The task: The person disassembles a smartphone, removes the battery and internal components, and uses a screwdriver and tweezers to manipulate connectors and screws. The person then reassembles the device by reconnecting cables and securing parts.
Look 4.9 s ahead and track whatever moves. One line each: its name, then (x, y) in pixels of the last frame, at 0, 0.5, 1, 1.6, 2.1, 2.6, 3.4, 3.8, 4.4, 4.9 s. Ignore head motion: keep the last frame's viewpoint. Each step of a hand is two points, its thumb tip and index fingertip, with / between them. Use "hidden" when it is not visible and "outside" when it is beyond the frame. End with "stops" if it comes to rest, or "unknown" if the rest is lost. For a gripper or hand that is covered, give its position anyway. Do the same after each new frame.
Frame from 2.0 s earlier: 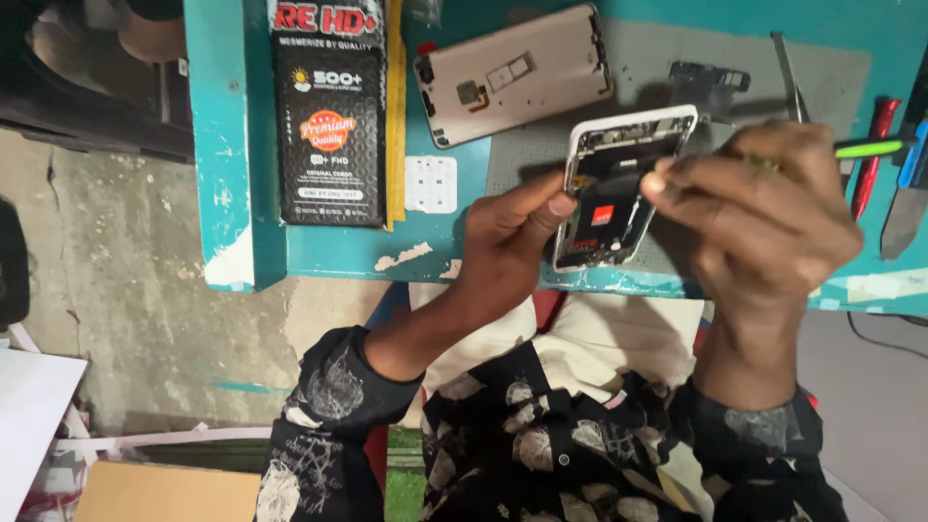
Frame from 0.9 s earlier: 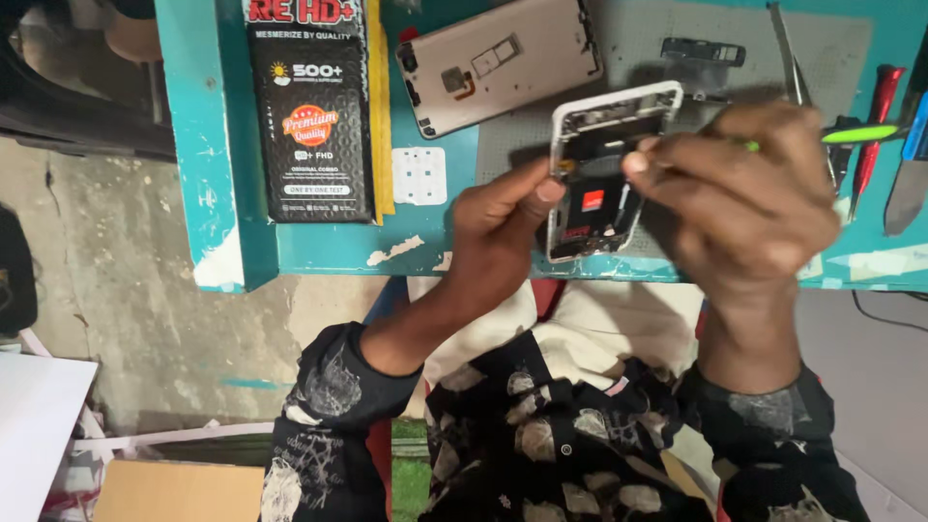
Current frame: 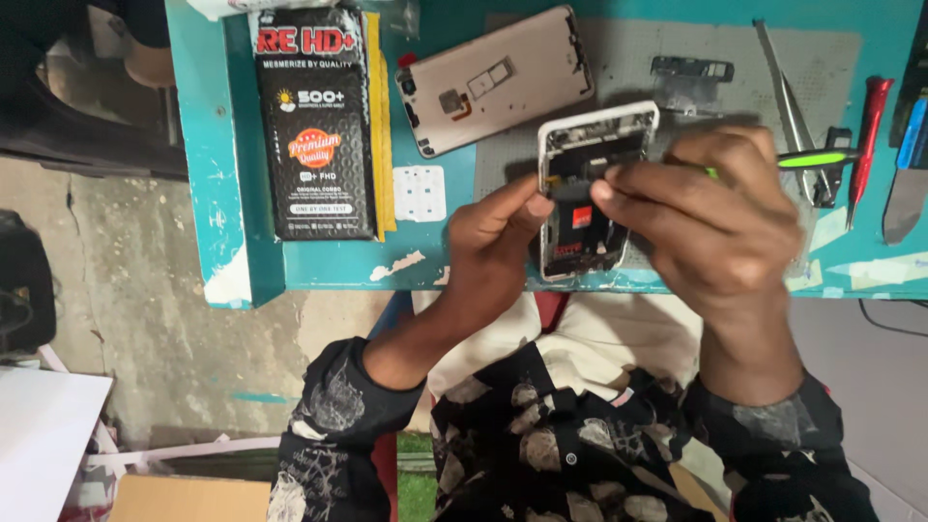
opened white smartphone body: (590, 193) (594, 187) (604, 186) (602, 183) (603, 180) (613, 183) (618, 186) (616, 188) (622, 187) (627, 190)
green and black toothbrush: (710, 173) (748, 68) (747, 57) stops
small black circuit board: (579, 265) (581, 260) (583, 250) (586, 246) hidden hidden hidden hidden hidden hidden
left hand: (550, 198)/(567, 172) (545, 185)/(566, 191) (562, 192)/(581, 174) (568, 192)/(578, 174) (572, 199)/(581, 171) (575, 207)/(581, 171) (573, 214)/(573, 167) (573, 215)/(574, 172) (570, 222)/(573, 178) (583, 230)/(572, 177)
right hand: (617, 174)/(626, 190) (772, 31)/(766, 19) (664, 124)/(650, 113) (646, 142)/(633, 104) (610, 192)/(627, 116) (602, 203)/(641, 134) (599, 205)/(647, 142) (597, 204)/(646, 144) (599, 212)/(648, 145) (603, 215)/(654, 152)

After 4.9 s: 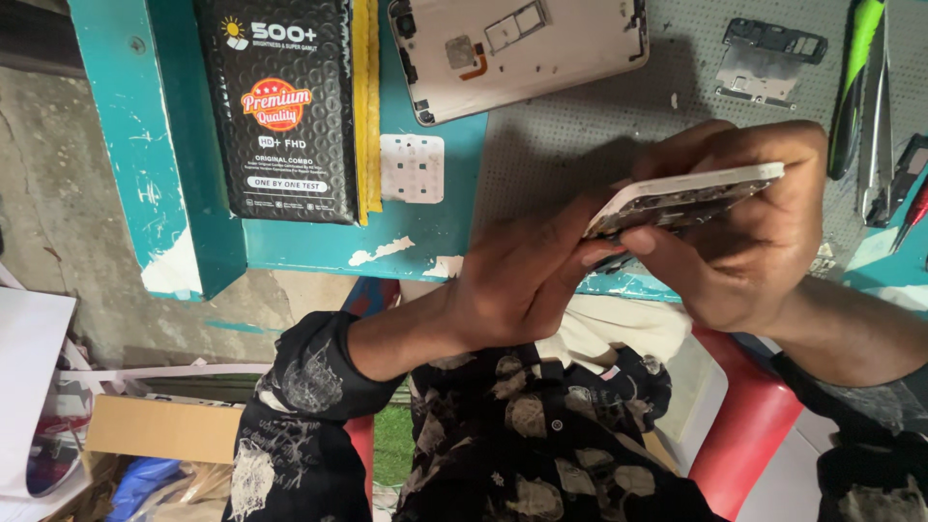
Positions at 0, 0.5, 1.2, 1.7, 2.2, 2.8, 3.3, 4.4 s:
opened white smartphone body: (673, 207) (684, 216) (681, 219) (704, 272) (687, 243) (648, 201) (659, 165) (632, 131)
small black circuit board: hidden hidden hidden hidden hidden (610, 285) (646, 273) (650, 245)
left hand: (606, 250)/(606, 186) (601, 253)/(601, 200) (605, 260)/(608, 204) (622, 292)/(618, 244) (614, 278)/(615, 224) (588, 226)/(598, 158) (607, 171)/(613, 98) (594, 118)/(588, 58)
right hand: (633, 227)/(719, 161) (640, 230)/(725, 171) (639, 242)/(712, 172) (647, 262)/(724, 224) (644, 260)/(713, 205) (638, 196)/(678, 136) (704, 138)/(683, 50) (684, 155)/(653, 73)

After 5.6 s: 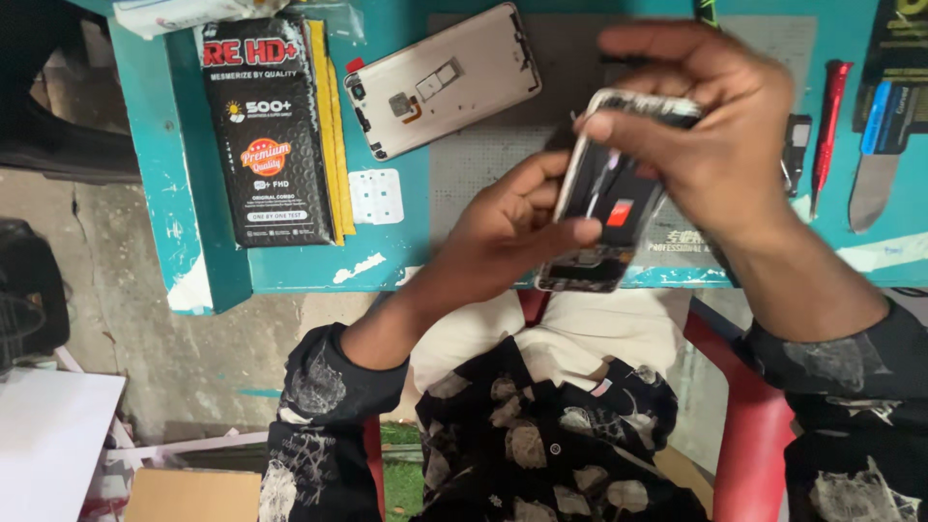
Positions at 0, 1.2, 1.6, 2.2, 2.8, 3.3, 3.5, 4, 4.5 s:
opened white smartphone body: (612, 191) (559, 200) (567, 206) (546, 190) (556, 192) stops
metal tweezers: (730, 101) (730, 101) (730, 101) (730, 101) (756, 100) (840, 102) (698, 61) (694, 94) (693, 113)
small black circuit board: (648, 107) (577, 150) (586, 158) (557, 121) (566, 122) (582, 128) stops
left hand: (587, 228)/(596, 162) (552, 213)/(550, 177) (555, 215)/(556, 176) (514, 182)/(531, 157) (521, 182)/(545, 157) (531, 187)/(545, 157) (534, 184)/(544, 153) (540, 187)/(542, 149) (541, 190)/(546, 152)
right hand: (607, 121)/(625, 59) (563, 187)/(567, 161) (592, 183)/(597, 165) (765, 95)/(785, 80) (776, 140)/(793, 109) (850, 70)/(842, 23) (703, 100)/(740, 39) (675, 116)/(734, 65) (664, 125)/(723, 90)

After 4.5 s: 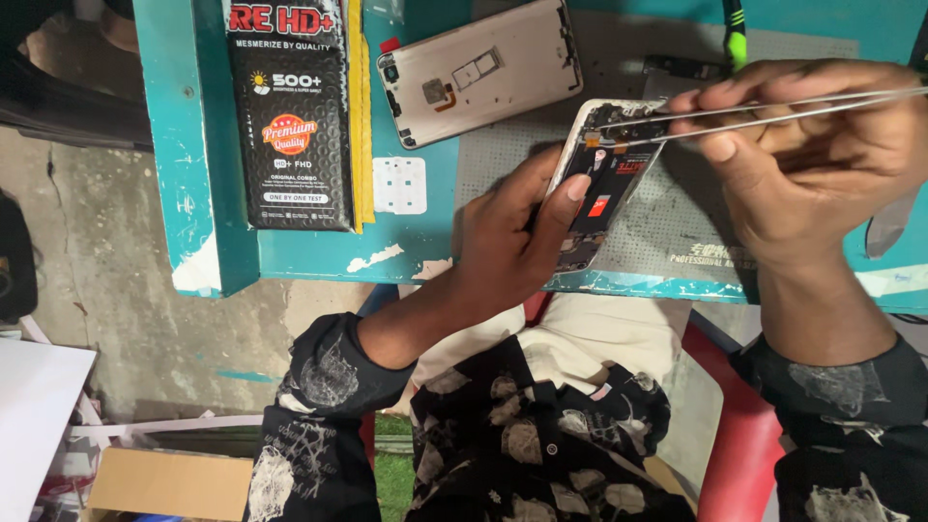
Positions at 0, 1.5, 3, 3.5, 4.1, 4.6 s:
metal tweezers: (776, 110) (725, 73) (709, 74) (691, 77) (701, 79) (819, 82)
small black circuit board: (626, 123) (634, 127) (631, 123) (615, 132) (621, 133) (605, 140)
left hand: (580, 183)/(585, 143) (581, 186)/(582, 148) (583, 180)/(582, 139) (599, 155)/(599, 141) (602, 163)/(607, 145) (544, 138)/(580, 158)
right hand: (713, 124)/(781, 92) (718, 80)/(744, 25) (704, 84)/(733, 33) (661, 101)/(692, 44) (703, 84)/(720, 52) (804, 91)/(809, 64)

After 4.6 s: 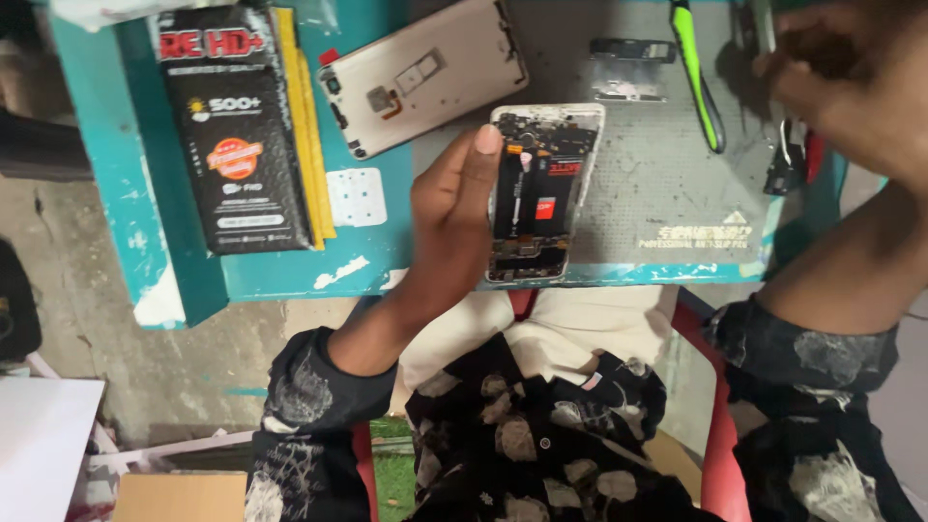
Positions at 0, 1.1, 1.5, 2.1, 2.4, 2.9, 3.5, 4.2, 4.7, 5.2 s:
opened white smartphone body: (539, 193) (540, 197) (541, 198) (541, 202) (538, 200) (538, 200) (556, 209) (550, 203) (545, 210) (548, 195)
small black circuit board: (550, 135) (552, 138) (554, 140) (547, 145) (546, 155) (559, 173) (561, 178) (573, 158) (571, 162) (574, 155)
left hand: (485, 139)/(528, 155) (507, 156)/(530, 159) (500, 163)/(529, 157) (499, 167)/(530, 156) (495, 168)/(532, 161) (494, 168)/(532, 156) (535, 186)/(542, 163) (524, 156)/(545, 143) (517, 167)/(539, 142) (522, 155)/(538, 131)
right hand: (759, 60)/(761, 31) (584, 134)/(577, 97) (582, 141)/(583, 104) (568, 161)/(566, 122) (571, 159)/(573, 138) (580, 185)/(586, 147) (571, 182)/(570, 157) (588, 141)/(582, 98) outside outside

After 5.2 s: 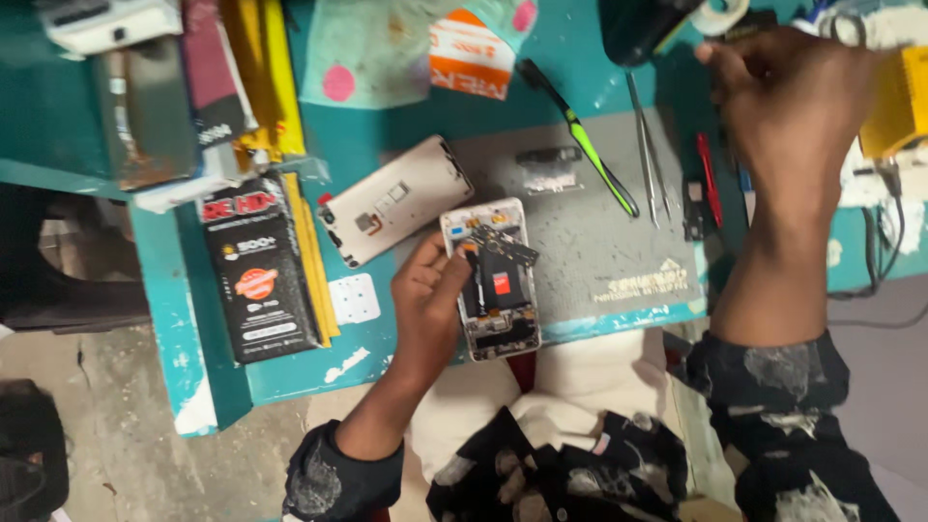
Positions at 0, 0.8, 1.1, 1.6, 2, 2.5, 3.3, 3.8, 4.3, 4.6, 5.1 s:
green and black toothbrush: (581, 138) (583, 128) (589, 113) (564, 173) (555, 154) (547, 149) (573, 137) (553, 167) (559, 140) (564, 146) (552, 148)
small black circuit board: (506, 246) (509, 242) (505, 242) (500, 245) (510, 252) (511, 255) (514, 256) (517, 260) stops
left hand: (465, 253)/(476, 233) (473, 241)/(480, 225) (472, 242)/(479, 223) (475, 244)/(479, 224) (480, 246)/(480, 226) (481, 249)/(484, 227) (483, 249)/(489, 226) (491, 253)/(491, 225) stops
right hand: (732, 47)/(728, 49) (589, 146)/(605, 127) (587, 147)/(583, 127) (545, 174)/(521, 164) (541, 170)/(499, 184) (523, 182)/(490, 192) (580, 146)/(525, 146) (514, 198)/(479, 210) (521, 178)/(492, 187) stops

